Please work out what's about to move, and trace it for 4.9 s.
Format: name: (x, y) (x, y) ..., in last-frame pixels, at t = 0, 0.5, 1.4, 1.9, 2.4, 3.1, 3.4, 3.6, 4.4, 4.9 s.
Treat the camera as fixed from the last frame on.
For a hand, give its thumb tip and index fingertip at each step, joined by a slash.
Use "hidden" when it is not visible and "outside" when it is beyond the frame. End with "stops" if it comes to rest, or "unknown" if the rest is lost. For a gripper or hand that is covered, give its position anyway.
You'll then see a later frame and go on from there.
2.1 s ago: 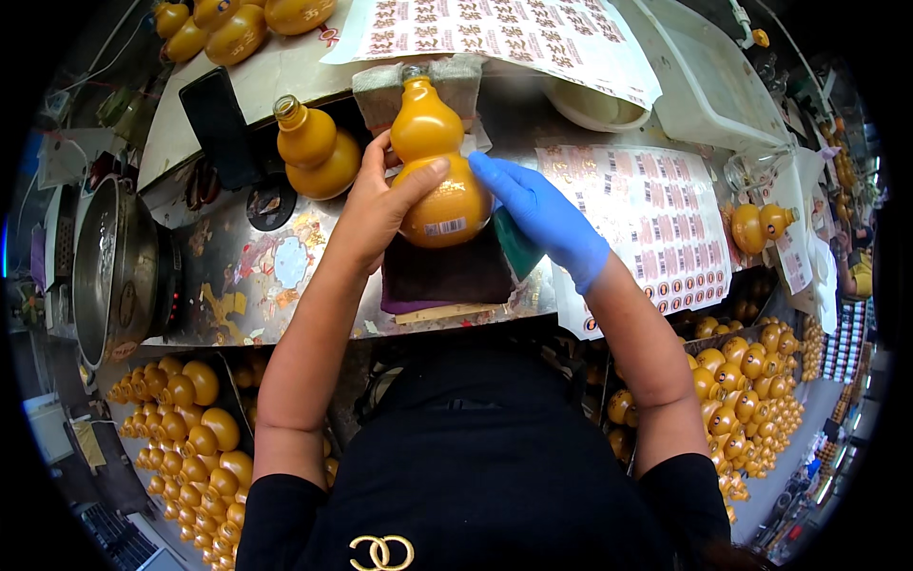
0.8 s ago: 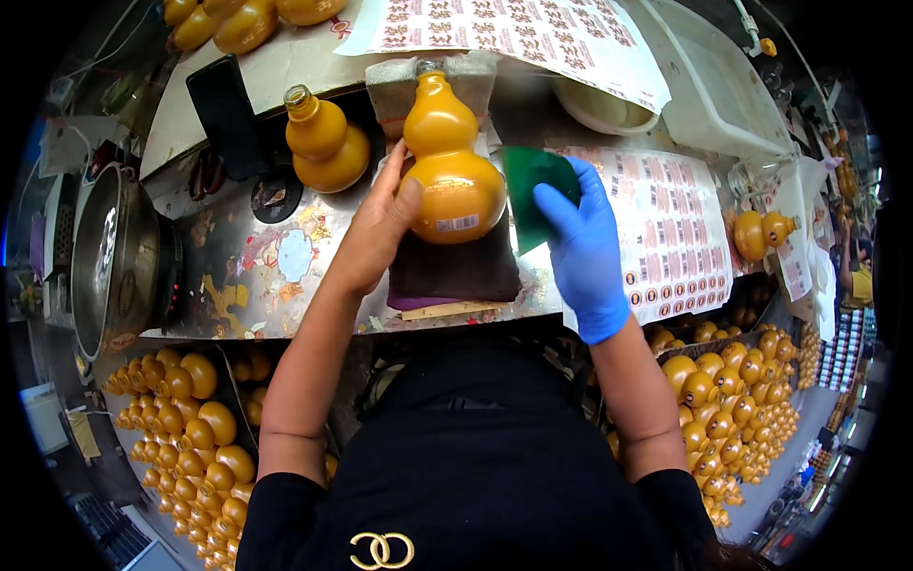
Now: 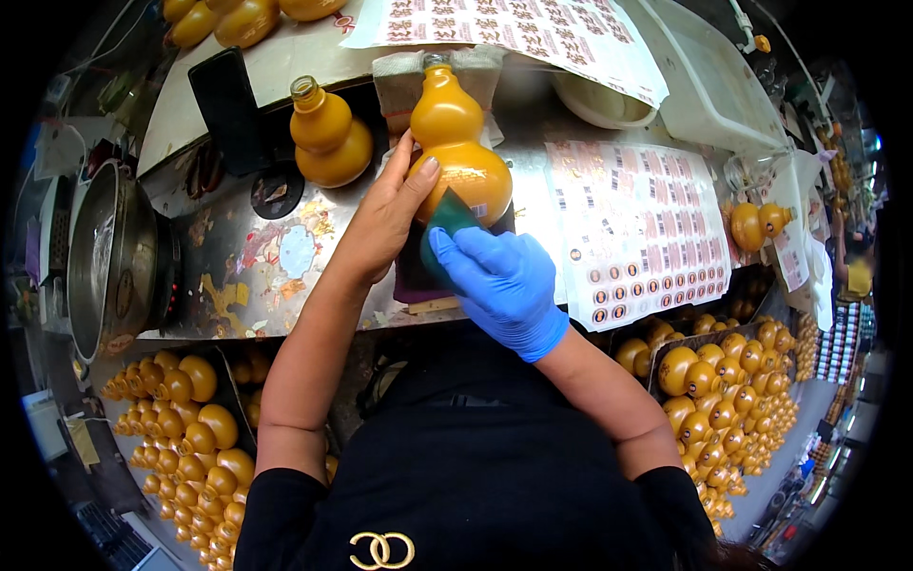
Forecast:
green plastic scraper: (447, 228) (473, 150) (517, 165) (494, 177) (463, 209) (629, 126) (658, 182) (651, 162) (605, 225) (559, 280)
gold lettering decal: hidden hidden hidden hidden hidden (586, 55) (634, 80) (630, 95) (452, 187) (458, 187)
left hand: (433, 158)/(430, 129) (452, 207)/(411, 145) (428, 142)/(427, 128) (417, 145)/(430, 125) (400, 149)/(411, 131) (448, 237)/(418, 158) (449, 235)/(408, 160) (452, 231)/(400, 150) (454, 242)/(401, 153) (445, 195)/(420, 148)
right hand: (458, 271)/(439, 243) (481, 156)/(471, 115) (525, 165)/(543, 140) (509, 210)/(507, 187) (473, 270)/(440, 251) (615, 69)/(596, 55) (646, 121)/(643, 90) (647, 117)/(641, 93) (483, 266)/(474, 185) (499, 209)/(519, 159)

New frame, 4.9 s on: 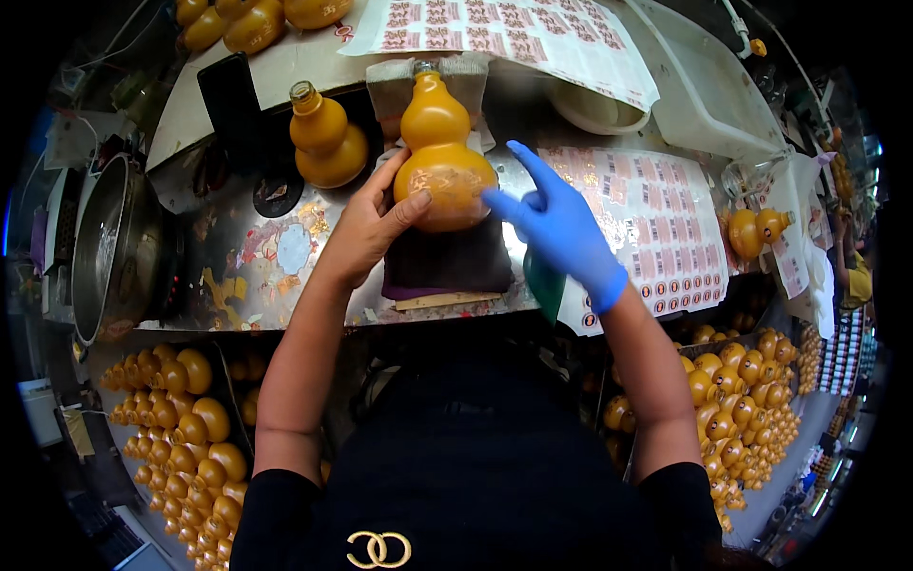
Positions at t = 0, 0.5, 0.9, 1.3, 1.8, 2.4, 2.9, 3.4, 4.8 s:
green plastic scraper: (544, 280) (523, 249) (528, 253) (522, 258) (520, 263) (513, 215) (498, 233) (452, 239) (513, 235)
left hand: (430, 194)/(411, 152) (426, 203)/(402, 151) (412, 194)/(398, 151) (423, 204)/(405, 156) (422, 211)/(406, 156) (422, 203)/(405, 154) (422, 208)/(403, 159) (406, 189)/(408, 159) (454, 183)/(408, 136)
right hand: (482, 208)/(506, 162) (471, 180)/(463, 170) (480, 174)/(463, 171) (470, 190)/(464, 170) (466, 201)/(465, 169) (525, 198)/(513, 185) (494, 228)/(514, 209) (461, 257)/(454, 237) (471, 164)/(461, 178)

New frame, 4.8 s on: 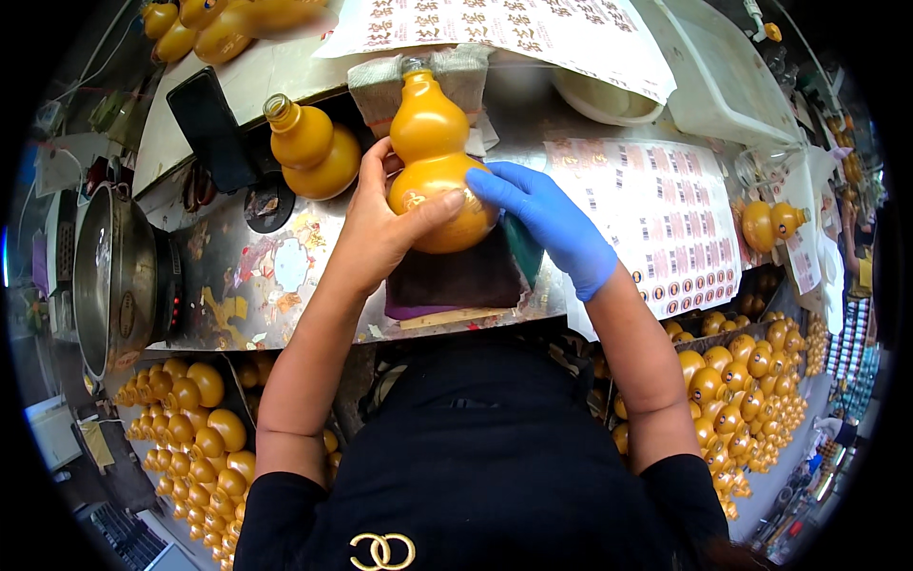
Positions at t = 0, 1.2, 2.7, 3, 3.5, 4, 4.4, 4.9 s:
green plastic scraper: (522, 248) (525, 246) (480, 193) (494, 145) (521, 190) (455, 249) (402, 290) (435, 162)
left hand: (456, 199)/(403, 140) (404, 190)/(417, 167) (385, 192)/(407, 163) (403, 183)/(397, 142) (376, 173)/(393, 152) (388, 173)/(407, 156) (395, 175)/(419, 156) (436, 251)/(400, 160)
right hand: (474, 176)/(463, 182) (477, 174)/(457, 187) (483, 199)/(482, 162) (484, 144)/(502, 117) (528, 185)/(542, 156) (469, 260)/(445, 233) (410, 300)/(393, 261) (443, 176)/(415, 132)

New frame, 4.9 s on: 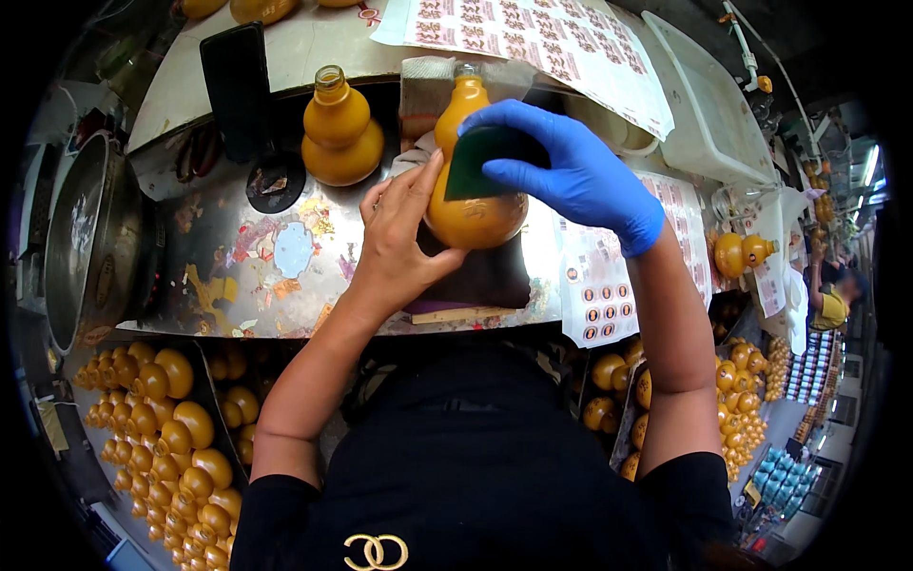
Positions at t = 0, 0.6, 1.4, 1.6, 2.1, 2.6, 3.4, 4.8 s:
yellow gourd-shaped bottle: (474, 168) (457, 168) (447, 166) (442, 165) (394, 177) (506, 245) (707, 37) (726, 209)
green plastic scraper: (485, 160) (497, 170) (552, 192) (521, 205) (546, 250) (570, 300) (732, 79) (727, 226)
gold lettering decal: (476, 207) (464, 208) (465, 199) (457, 198) (415, 205) hidden hidden hidden
left hand: (454, 248)/(441, 154) (450, 251)/(429, 158) (450, 261)/(412, 182) (460, 277)/(421, 195) (313, 139)/(369, 147) (485, 240)/(473, 166) (352, 206)/(349, 138) outside
right hand: (492, 174)/(470, 129) (504, 172)/(502, 146) (551, 195)/(563, 173) (512, 223)/(542, 191) (545, 122)/(515, 128) (570, 226)/(574, 193) (737, 19)/(743, 35) (747, 167)/(758, 155)

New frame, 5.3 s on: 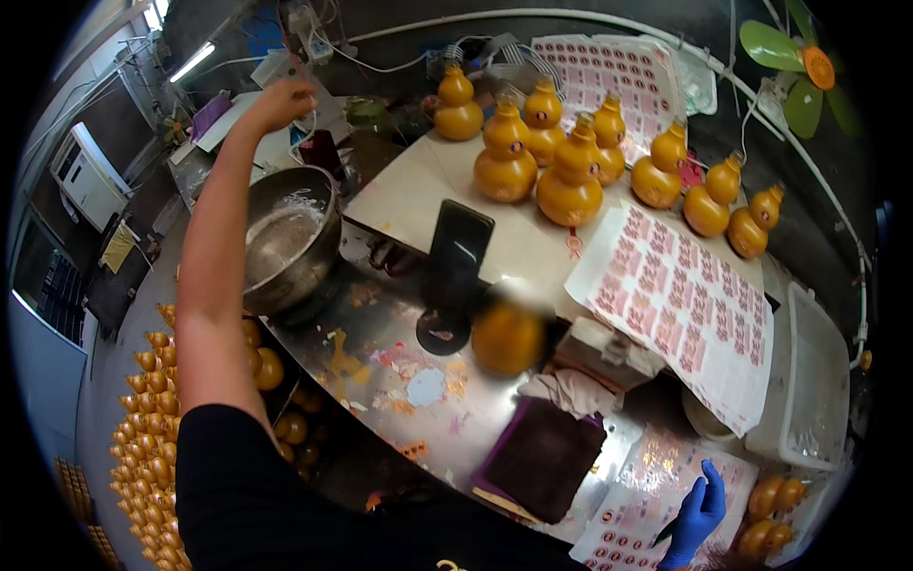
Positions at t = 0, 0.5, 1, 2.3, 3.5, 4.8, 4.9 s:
green plastic scraper: (665, 532) (643, 519) (639, 521) (614, 542) (573, 523) (688, 567) (694, 569)
yellow gourd-shaped bottle: (456, 107) (450, 106) (381, 101) (243, 241) (574, 404) (566, 405) (565, 406)
left hand: (313, 104)/(312, 97) (449, 71)/(445, 60) (355, 59)/(353, 57) (260, 220)/(256, 215) (541, 474)/(569, 405) (544, 439)/(564, 401) (543, 438)/(562, 398)
right hand: (701, 481)/(707, 465) (671, 471)/(674, 456) (669, 467)/(670, 451) (651, 491)/(653, 475) (559, 463)/(611, 415) (728, 544)/(736, 537) (732, 544)/(734, 545)

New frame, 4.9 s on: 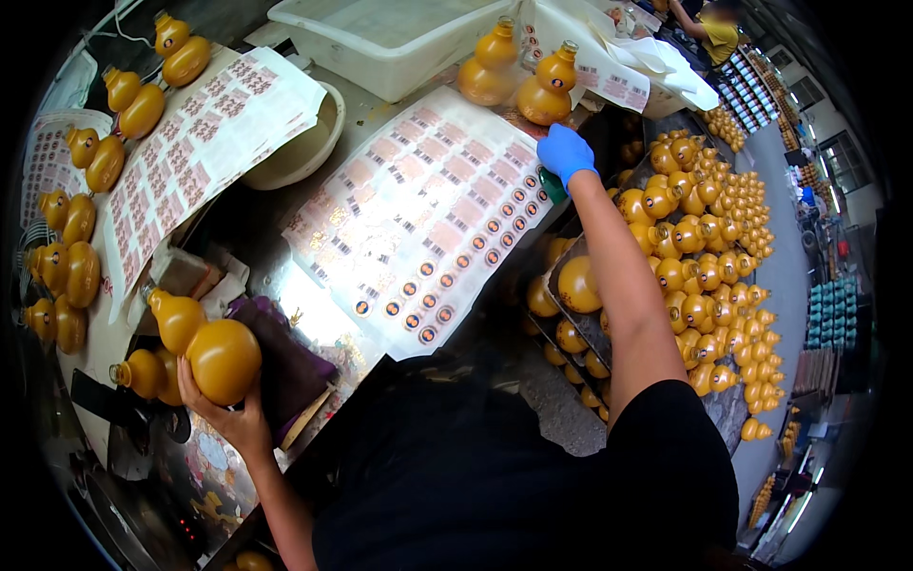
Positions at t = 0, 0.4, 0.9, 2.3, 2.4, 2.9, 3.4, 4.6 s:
green plastic scraper: (552, 186) (565, 192) (553, 162) (357, 348) (349, 365) (376, 351) (376, 378) (324, 358)
yellow gourd-shaped bottle: (207, 347) (209, 349) (211, 345) (202, 343) (203, 343) (210, 332) (216, 323) (207, 334)
barcode label decal: (525, 151) (526, 150) (531, 124) hidden hidden hidden (269, 331) (224, 370)
left hand: (245, 371)/(182, 359) (247, 376)/(185, 365) (253, 375)/(189, 361) (238, 375)/(185, 357) (239, 339)/(180, 322) (301, 295)/(233, 257) (264, 357)/(198, 332) (217, 376)/(196, 341)
right hand: (541, 137)/(548, 134) (529, 156)/(543, 148) (541, 109)/(543, 109) (265, 319)/(265, 314) (270, 326)/(277, 318) (306, 301)/(312, 291) (287, 328)/(294, 321) (235, 354)/(243, 304)

